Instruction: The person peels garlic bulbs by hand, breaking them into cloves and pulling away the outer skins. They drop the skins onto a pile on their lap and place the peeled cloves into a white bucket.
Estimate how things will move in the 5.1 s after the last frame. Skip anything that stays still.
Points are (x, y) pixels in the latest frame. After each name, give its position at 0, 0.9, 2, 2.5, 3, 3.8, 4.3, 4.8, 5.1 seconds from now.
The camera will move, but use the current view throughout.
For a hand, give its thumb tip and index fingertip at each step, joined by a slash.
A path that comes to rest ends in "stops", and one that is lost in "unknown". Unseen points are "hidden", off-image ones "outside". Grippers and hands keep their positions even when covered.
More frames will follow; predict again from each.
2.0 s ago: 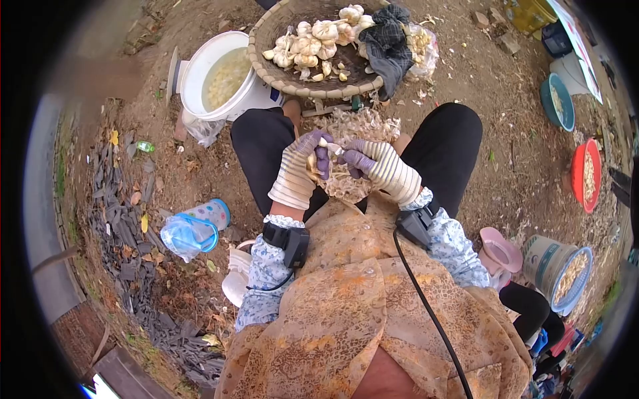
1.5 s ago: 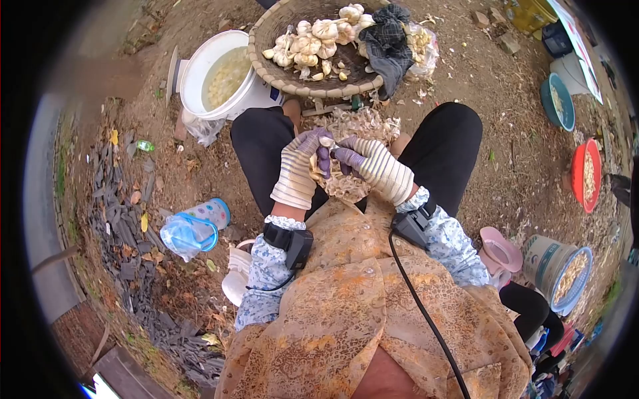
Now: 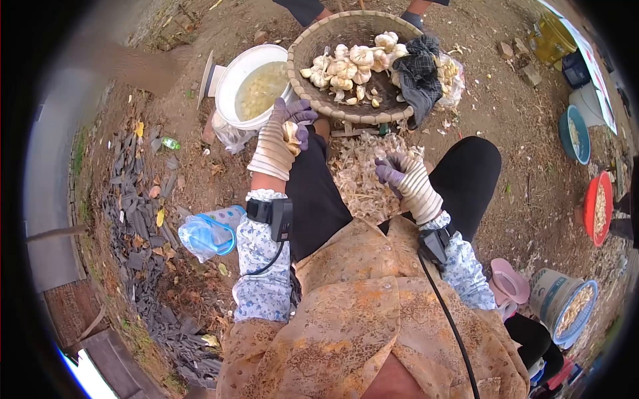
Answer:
small metal knife: (382, 158) hidden (370, 167) (370, 167) (374, 175) hidden hidden hidden hidden
plump garlic clove: hidden (354, 163) (356, 165) (364, 164) (364, 172) (364, 176) (364, 178) (351, 169) (361, 177)
left hand: (277, 97)/(307, 104) (337, 128)/(353, 140) (353, 146)/(358, 152) (361, 155)/(366, 158) (362, 158)/(368, 168) (360, 162)/(367, 170) (356, 159)/(367, 162) (358, 170)/(361, 165) (357, 181)/(366, 165)
right hand: (379, 167)/(382, 172) (365, 170)/(368, 158) (376, 170)/(374, 173) (368, 175)/(369, 170) (373, 183)/(372, 178) (370, 185)/(368, 187) (374, 185)/(371, 197) (374, 186)/(371, 196) (368, 185)/(372, 182)

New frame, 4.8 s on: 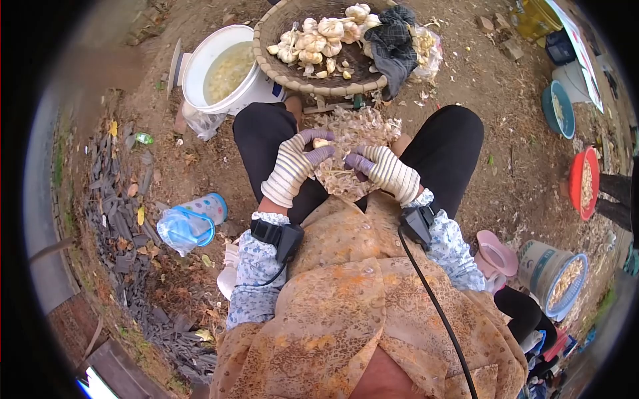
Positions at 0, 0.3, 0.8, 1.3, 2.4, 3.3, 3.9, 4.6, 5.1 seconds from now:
small metal knife: hidden hidden hidden (353, 132) (360, 133) (342, 139) (354, 133) hidden hidden
plump garlic clove: (321, 144) (332, 152) (321, 148) (337, 138) (328, 136) (332, 139) (325, 137) (332, 138) (334, 143)
left hand: (328, 144)/(331, 138) (328, 156)/(337, 138) (333, 160)/(332, 139) (330, 134)/(342, 129) (321, 130)/(336, 129) (327, 135)/(331, 133) (318, 137)/(330, 126) (329, 139)/(334, 128) (334, 147)/(341, 131)
right hand: (346, 160)/(344, 171) (340, 160)/(345, 156) (356, 140)/(359, 145) (351, 142)/(350, 148) (354, 140)/(358, 136) (343, 147)/(347, 138) (351, 141)/(357, 135) (335, 174)/(342, 167) (341, 156)/(351, 148)

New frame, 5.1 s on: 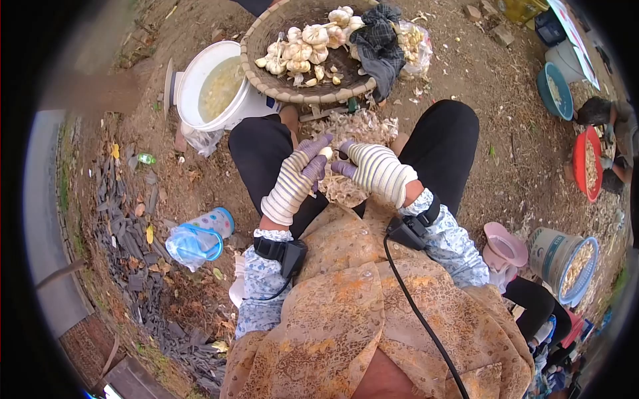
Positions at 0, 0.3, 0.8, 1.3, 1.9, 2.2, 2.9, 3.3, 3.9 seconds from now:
small metal knife: hidden hidden hidden (330, 125) hidden hidden (350, 126) (360, 122) hidden
plump garlic clove: (326, 153) (323, 152) (221, 91) hidden hidden hidden hidden hidden hidden
garlic clove: hidden hidden hidden (313, 138) (319, 142) (320, 145) (324, 149) (332, 148) hidden
left hand: (325, 157)/(331, 140) (324, 157)/(330, 139) (210, 106)/(216, 98) (310, 110)/(321, 101) (303, 122)/(321, 129) (311, 124)/(321, 134) (321, 132)/(332, 138) (326, 128)/(334, 135) (320, 130)/(328, 129)
right hand: (333, 165)/(344, 155) (334, 161)/(345, 159) (332, 172)/(340, 164) (324, 142)/(324, 143) (322, 160)/(323, 135) (322, 151)/(324, 139) (332, 144)/(334, 144) (340, 140)/(342, 135) (323, 155)/(328, 148)

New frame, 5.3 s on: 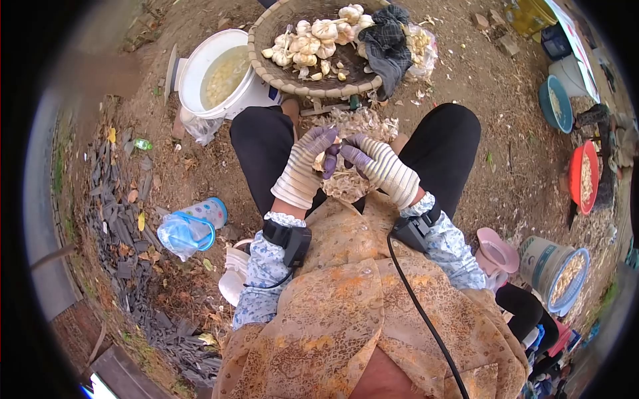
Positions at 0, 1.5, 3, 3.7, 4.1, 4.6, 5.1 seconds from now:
small metal knife: hidden hidden hidden (358, 133) (363, 126) (358, 132) (331, 124)
garlic clove: (337, 142) (337, 151) (337, 148) (337, 145) (342, 140) (303, 116) hidden
slender garlic clove: (319, 160) (317, 164) hidden hidden (325, 160) (290, 138) (311, 126)
pinkish garlic clove: hidden hidden hidden hidden (320, 172) (288, 152) hidden
left hand: (332, 134)/(337, 137) (330, 138)/(335, 144) (331, 154)/(340, 139) (342, 154)/(340, 138) (331, 133)/(347, 131) (292, 110)/(310, 111) (308, 104)/(315, 94)
right hand: (346, 149)/(344, 151) (346, 157)/(341, 160) (347, 154)/(353, 153) (351, 142)/(345, 144) (355, 139)/(356, 147) (365, 135)/(364, 140) (324, 135)/(325, 125)

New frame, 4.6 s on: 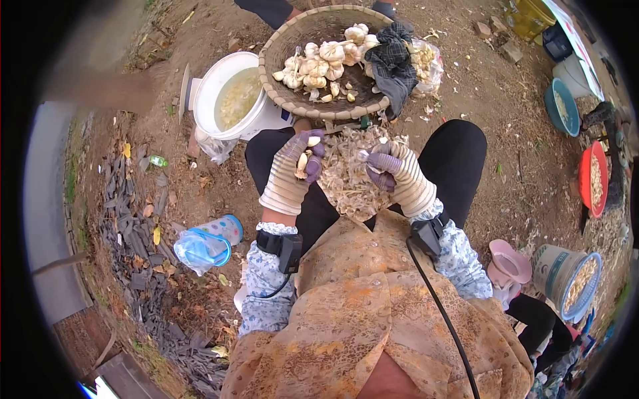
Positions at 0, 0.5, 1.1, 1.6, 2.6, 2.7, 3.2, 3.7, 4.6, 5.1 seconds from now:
small metal knife: (365, 155) (340, 148) (370, 140) (389, 130) hidden hidden hidden hidden (355, 166) (352, 161)
slender garlic clove: (303, 162) (322, 149) (352, 152) (355, 159) (340, 159) (341, 159) (341, 159) (339, 172) (336, 161) (337, 163)
left hand: (303, 135)/(320, 136) (318, 128)/(324, 118) (358, 164)/(358, 143) (356, 170)/(357, 157) (333, 152)/(338, 153) (335, 151)/(340, 154) (336, 152)/(340, 154) (333, 164)/(342, 169) (329, 160)/(336, 158) (333, 174)/(339, 162)
right hand: (372, 157)/(372, 162) (333, 158)/(335, 148) (359, 151)/(357, 153) (376, 132)/(372, 136) (346, 169)/(346, 169) (348, 169)/(347, 169) (350, 169)/(350, 165) (354, 181)/(355, 174) (360, 168)/(359, 182) (344, 177)/(352, 173)

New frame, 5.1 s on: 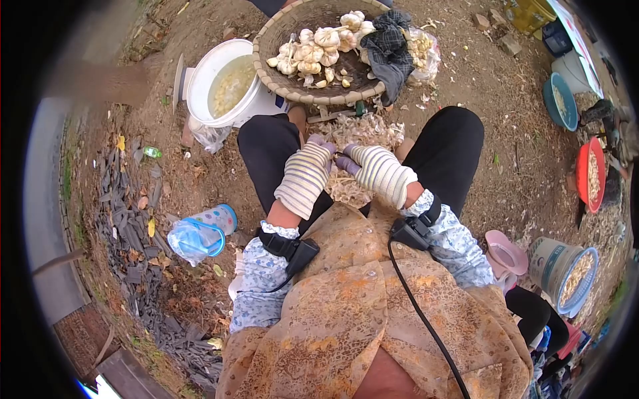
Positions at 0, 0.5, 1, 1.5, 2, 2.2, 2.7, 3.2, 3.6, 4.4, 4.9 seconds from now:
small metal knife: (346, 144) (342, 138) (355, 137) (356, 134) (357, 131) (358, 129) (362, 123) (353, 133) (347, 139) hidden hidden
pinkish garlic clove: hidden hidden hidden hidden (232, 124) (295, 133) (338, 127) (338, 130) (321, 134) (330, 150) hidden
left hand: (327, 159)/(333, 147) (324, 147)/(332, 142) (341, 159)/(345, 144) (338, 147)/(346, 149) (223, 99)/(227, 95) (287, 104)/(295, 97) (338, 132)/(342, 118) (336, 131)/(337, 123) (315, 127)/(324, 120) (326, 141)/(337, 141) (336, 146)/(344, 142)
right hand: (338, 161)/(346, 158) (347, 145)/(343, 158) (349, 150)/(346, 153) (347, 151)/(345, 152) (350, 142)/(353, 138) (321, 146)/(324, 131) (347, 136)/(346, 135) (342, 148)/(344, 139) (344, 146)/(345, 130) (342, 162)/(342, 156) (343, 156)/(341, 167)

